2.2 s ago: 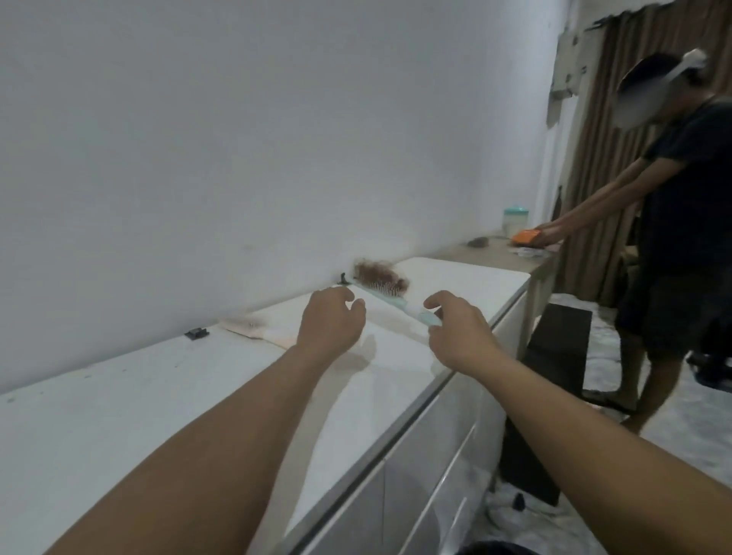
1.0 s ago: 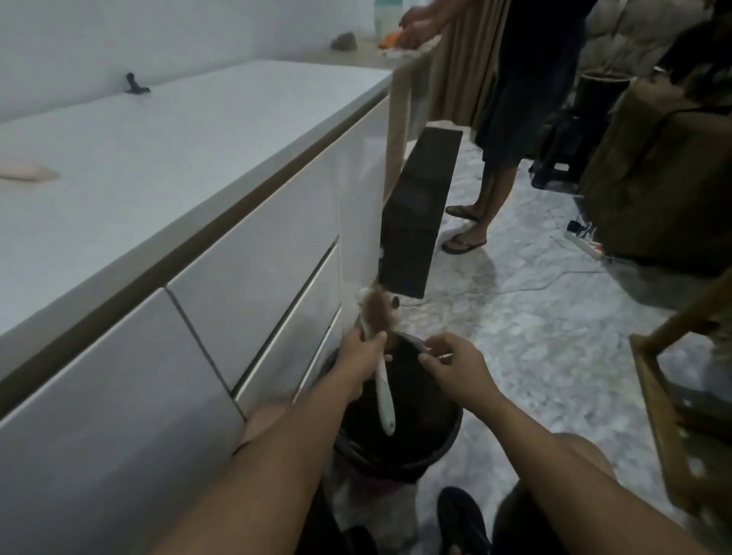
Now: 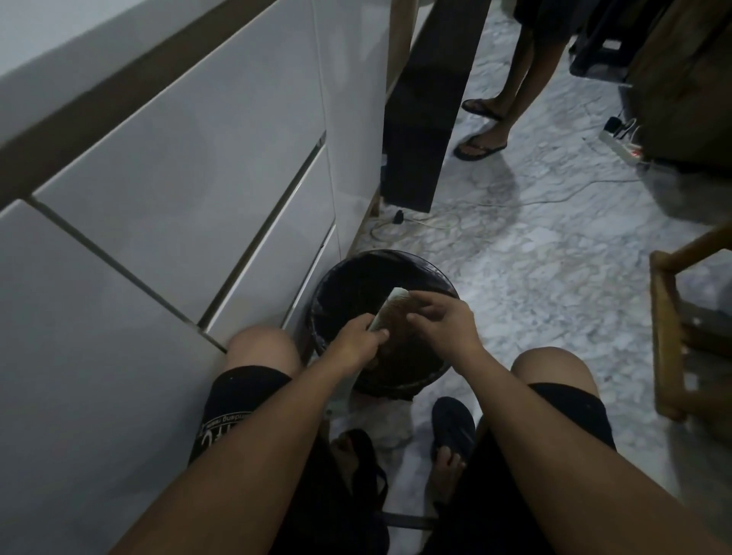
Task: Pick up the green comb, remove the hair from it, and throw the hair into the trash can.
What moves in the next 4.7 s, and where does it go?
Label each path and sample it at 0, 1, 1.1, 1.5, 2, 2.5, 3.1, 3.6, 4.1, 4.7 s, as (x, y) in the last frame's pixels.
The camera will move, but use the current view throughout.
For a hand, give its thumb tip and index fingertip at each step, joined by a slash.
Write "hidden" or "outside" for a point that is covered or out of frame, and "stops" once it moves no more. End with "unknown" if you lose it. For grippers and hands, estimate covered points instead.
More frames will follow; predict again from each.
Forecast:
pale green comb: (366, 343) (369, 329) (367, 327) (365, 337) (359, 340) (361, 333) (368, 341) (361, 337) (364, 340) (351, 331)
clump of brown hair: (399, 317) (415, 310) (416, 308) (398, 315) (412, 313) (399, 321) (412, 313) (407, 309) (402, 313) (389, 311)
left hand: (386, 330)/(389, 328) (389, 320)/(385, 324) (387, 319)/(383, 323) (386, 328)/(383, 324) (380, 327)/(377, 326) (382, 311)/(376, 336) (383, 315)/(385, 323) (373, 308)/(374, 315) (396, 316)/(384, 318) (369, 301)/(362, 310)
right hand: (410, 316)/(410, 293) (451, 299)/(449, 293) (453, 302)/(448, 294) (404, 334)/(400, 332) (448, 309)/(445, 305) (415, 324)/(414, 320) (408, 330)/(429, 293) (440, 300)/(436, 299) (417, 309)/(412, 307) (414, 325)/(414, 343)

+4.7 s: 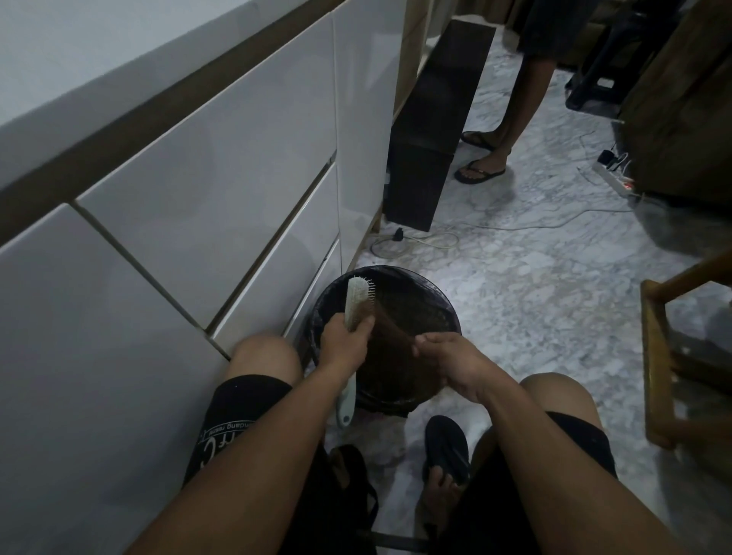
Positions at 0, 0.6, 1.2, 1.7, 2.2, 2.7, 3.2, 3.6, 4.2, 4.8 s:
pale green comb: (351, 344) (351, 346) (373, 359) (368, 346) (369, 350) (368, 354) (366, 349) (362, 344) (374, 349) (366, 351)
clump of brown hair: (390, 326) (393, 332) (406, 339) (412, 327) (404, 336) (408, 337) (415, 330) (401, 336) (402, 330) (422, 334)
left hand: (371, 316)/(364, 324) (376, 307)/(372, 331) (388, 321)/(393, 340) (381, 315)/(381, 338) (392, 323)/(389, 338) (387, 323)/(387, 339) (382, 318)/(383, 340) (390, 320)/(379, 343) (380, 332)/(391, 339) (381, 329)/(385, 331)
right hand: (415, 341)/(415, 358) (411, 330)/(418, 360) (412, 337)/(419, 325) (435, 326)/(437, 322) (409, 344)/(411, 331) (418, 334)/(421, 311) (438, 323)/(435, 321) (416, 337)/(411, 331) (403, 349)/(403, 343) (447, 321)/(440, 326)

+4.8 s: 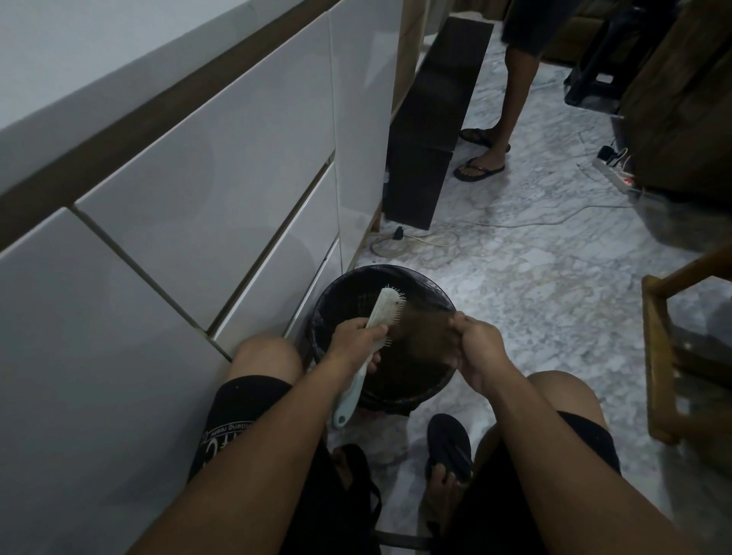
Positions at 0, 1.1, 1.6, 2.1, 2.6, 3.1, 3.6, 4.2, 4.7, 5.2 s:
pale green comb: (367, 350) (379, 358) (393, 365) (390, 358) (390, 348) (386, 343) (378, 341) stops
left hand: (382, 328)/(386, 330) (392, 350)/(391, 346) (393, 370)/(406, 360) (391, 362)/(402, 348) (392, 352)/(401, 334) (389, 346)/(398, 327) (380, 339)/(384, 325) (382, 338)/(388, 331) (380, 341)/(387, 335) (381, 344)/(386, 335)
right hand: (448, 319)/(441, 324) (444, 320)/(445, 316) (426, 330)/(422, 323) (418, 323)/(428, 304) (415, 319)/(420, 323) (409, 330)/(411, 325) (436, 317)/(430, 326) (406, 326)/(415, 306) (424, 312)/(428, 340) (439, 310)/(433, 312)

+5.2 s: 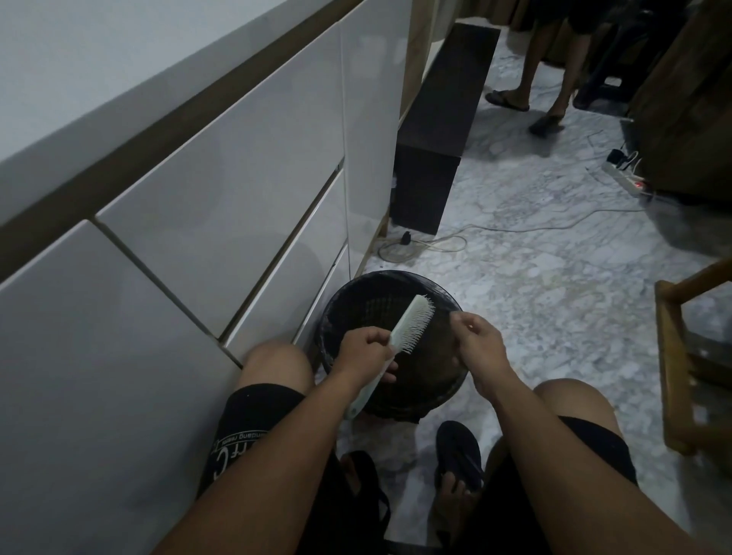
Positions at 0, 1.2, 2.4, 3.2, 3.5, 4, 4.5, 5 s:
pale green comb: (390, 350) (390, 350) (391, 349) (402, 357) (379, 339) (373, 335) (391, 345) (391, 352)
left hand: (391, 351)/(395, 341) (391, 350)/(395, 339) (391, 357)/(397, 341) (401, 357)/(406, 343) (380, 341)/(382, 326) (374, 334)/(374, 319) (391, 346)/(394, 329) (391, 360)/(398, 340)
right hand: (449, 317)/(443, 318) (473, 321)/(474, 337) (438, 326)/(432, 347) (431, 324)/(430, 354) (446, 308)/(438, 335) (437, 326)/(431, 308) (421, 326)/(429, 321) (449, 328)/(445, 321)

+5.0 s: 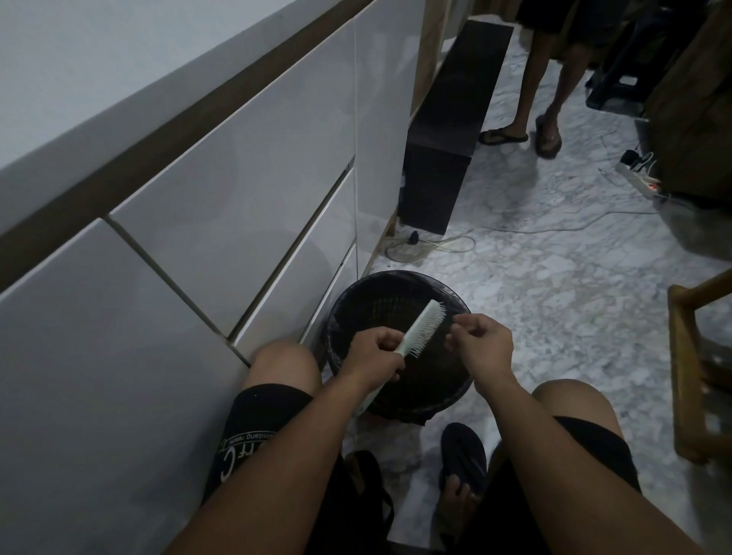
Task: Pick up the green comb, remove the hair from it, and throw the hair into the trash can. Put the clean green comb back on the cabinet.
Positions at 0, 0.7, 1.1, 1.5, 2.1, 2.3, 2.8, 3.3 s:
pale green comb: (399, 354) (392, 337) (402, 288) (425, 205) outside outside outside outside
left hand: (399, 362)/(406, 341) (395, 347)/(394, 330) (408, 296)/(403, 284) (419, 199)/(374, 145) outside outside outside outside
right hand: (457, 331)/(454, 324) (438, 331)/(435, 325) (412, 323)/(415, 306) (452, 252)/(447, 222) (362, 28)/outside outside outside outside

